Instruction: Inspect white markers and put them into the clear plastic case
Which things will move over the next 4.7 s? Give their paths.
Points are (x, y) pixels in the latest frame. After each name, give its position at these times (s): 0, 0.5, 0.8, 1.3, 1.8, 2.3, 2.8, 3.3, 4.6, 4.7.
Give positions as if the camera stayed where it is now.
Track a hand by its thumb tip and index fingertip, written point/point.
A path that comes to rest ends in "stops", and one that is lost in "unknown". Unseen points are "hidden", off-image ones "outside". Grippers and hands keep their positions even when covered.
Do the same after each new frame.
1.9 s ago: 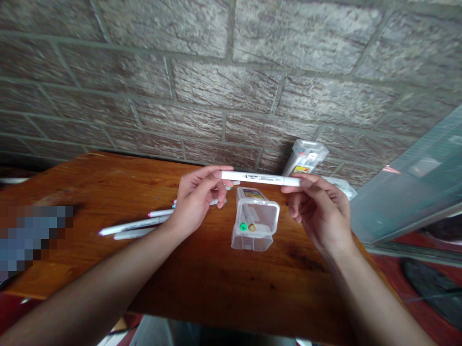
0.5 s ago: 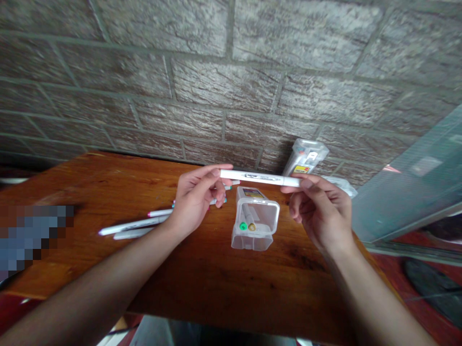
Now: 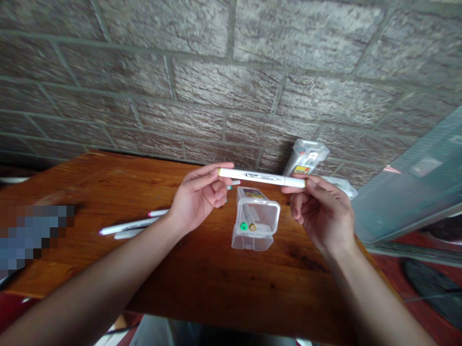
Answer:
white marker with yellow ends: (261, 178) (261, 177) (259, 176) (259, 172) (254, 119) (258, 124) (265, 123) (283, 134) (282, 140) (282, 140)
left hand: (225, 172)/(232, 165) (223, 173)/(232, 165) (227, 174)/(232, 164) (231, 162)/(233, 159) (239, 76)/(238, 71) (261, 101)/(264, 81) (271, 119)/(279, 90) (293, 123)/(304, 95) (290, 124)/(307, 104) (288, 126)/(308, 105)
right hand: (306, 180)/(295, 177) (305, 179)/(292, 176) (295, 181)/(290, 174) (289, 186)/(288, 174) (274, 151)/(271, 150) (254, 151)/(252, 151) (255, 149)/(253, 148) (268, 139)/(260, 135) stops

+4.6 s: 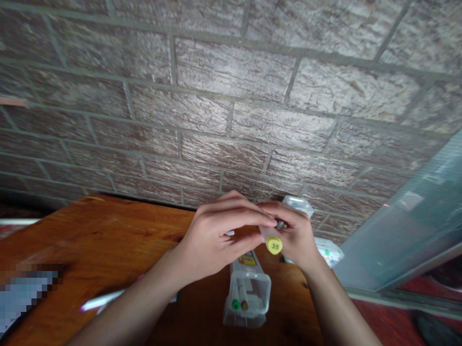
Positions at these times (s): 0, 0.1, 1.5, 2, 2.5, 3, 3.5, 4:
white marker with yellow ends: (267, 234) (267, 233) (269, 230) (273, 225) (272, 225) (269, 230) (283, 220) (271, 207)
left hand: (271, 234)/(281, 229) (270, 235)/(281, 230) (258, 227)/(261, 223) (266, 230)/(267, 232) (263, 229)/(268, 228) (264, 227)/(271, 229) (261, 223)/(268, 223) (258, 213)/(260, 203)
right hand: (258, 219)/(253, 214) (258, 219)/(253, 213) (269, 243)/(274, 234) (273, 237)/(283, 224) (277, 236)/(273, 223) (271, 241)/(268, 229) (294, 224)/(296, 215) (289, 206)/(283, 204)

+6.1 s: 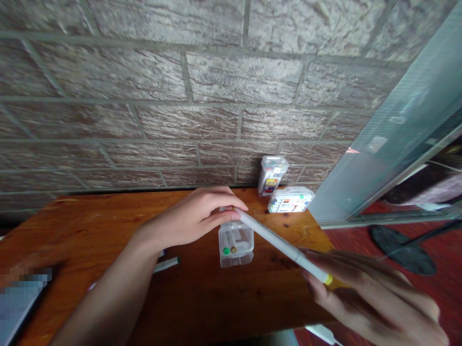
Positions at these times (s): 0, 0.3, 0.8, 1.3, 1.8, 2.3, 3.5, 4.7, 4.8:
white marker with yellow ends: (278, 242) (284, 262) (263, 266) (243, 250) (238, 244) (238, 241) (238, 236) hidden hidden
left hand: (242, 213)/(249, 213) (242, 204)/(245, 205) (220, 214)/(224, 207) (211, 228)/(217, 219) (214, 235)/(222, 220) stops
right hand: (315, 267)/(310, 263) (321, 285)/(317, 285) (285, 284)/(272, 281) (251, 261)/(244, 258) (244, 257)/(236, 250) (244, 257)/(236, 246) (242, 255)/(232, 234) (238, 260)/(235, 239) (238, 260)/(236, 238)

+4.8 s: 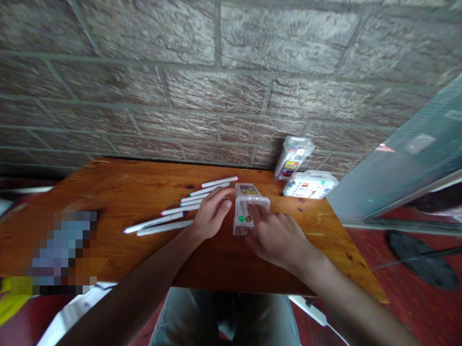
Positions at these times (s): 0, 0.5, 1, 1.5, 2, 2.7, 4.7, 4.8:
white marker with pink ends: (180, 210) (180, 210) (180, 210) (180, 210) (180, 210) (180, 210) (158, 71) (127, 32)
left hand: (231, 200)/(238, 193) (230, 199)/(238, 192) (230, 198)/(237, 192) (229, 199)/(235, 191) (222, 189)/(227, 184) (202, 140)/(208, 138) (143, 45)/(154, 48) (99, 8)/(120, 7)
right hand: (251, 230)/(251, 212) (249, 228)/(248, 209) (258, 240)/(249, 210) (263, 237)/(253, 210) (281, 174)/(274, 182) (259, 186)/(261, 180) unknown

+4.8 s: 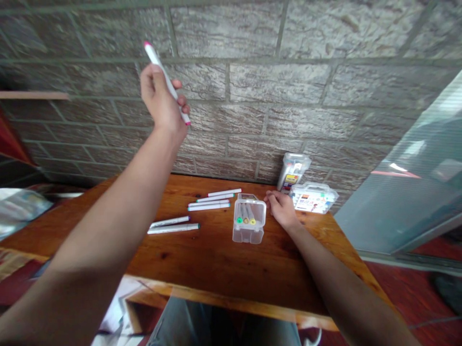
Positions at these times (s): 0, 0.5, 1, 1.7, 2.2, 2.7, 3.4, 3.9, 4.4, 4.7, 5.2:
white marker with pink ends: (167, 84) (241, 144) (239, 141) (241, 120) (240, 118) (239, 124) (241, 124) (240, 126) (239, 146) (236, 174) (233, 186)
left hand: (155, 73)/(166, 71) (241, 154)/(248, 144) (249, 161)/(253, 159) (232, 135)/(239, 135) (236, 142)/(239, 140) (237, 146)/(240, 141) (239, 147)/(241, 143) (231, 141)/(238, 139) (238, 157)/(239, 157) (234, 181)/(236, 182) (229, 196)/(233, 195)

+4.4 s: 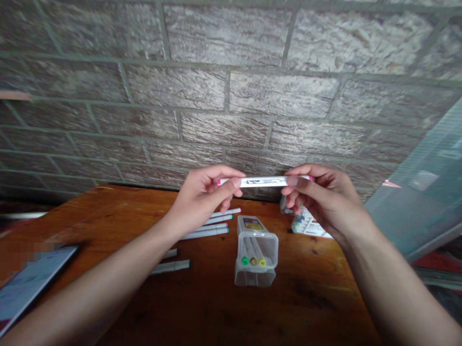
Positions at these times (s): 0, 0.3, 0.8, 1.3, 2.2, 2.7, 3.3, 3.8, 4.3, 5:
white marker with pink ends: (265, 182) (262, 216) (257, 236) (257, 236) (255, 239) (256, 237) (254, 235) (254, 229) stops
left hand: (247, 181)/(247, 180) (242, 213)/(243, 211) (234, 231)/(238, 228) (236, 238)/(238, 230) (233, 234)/(236, 231) (233, 234)/(236, 230) (226, 230)/(235, 225) (224, 223)/(229, 218) (221, 223)/(229, 215) (219, 222)/(230, 216)
right hand: (287, 180)/(286, 179) (284, 216)/(283, 210) (283, 237)/(278, 232) (286, 237)/(279, 230) (277, 238)/(276, 236) (278, 237)/(277, 233) (284, 231)/(275, 227) (286, 228)/(280, 223) stops

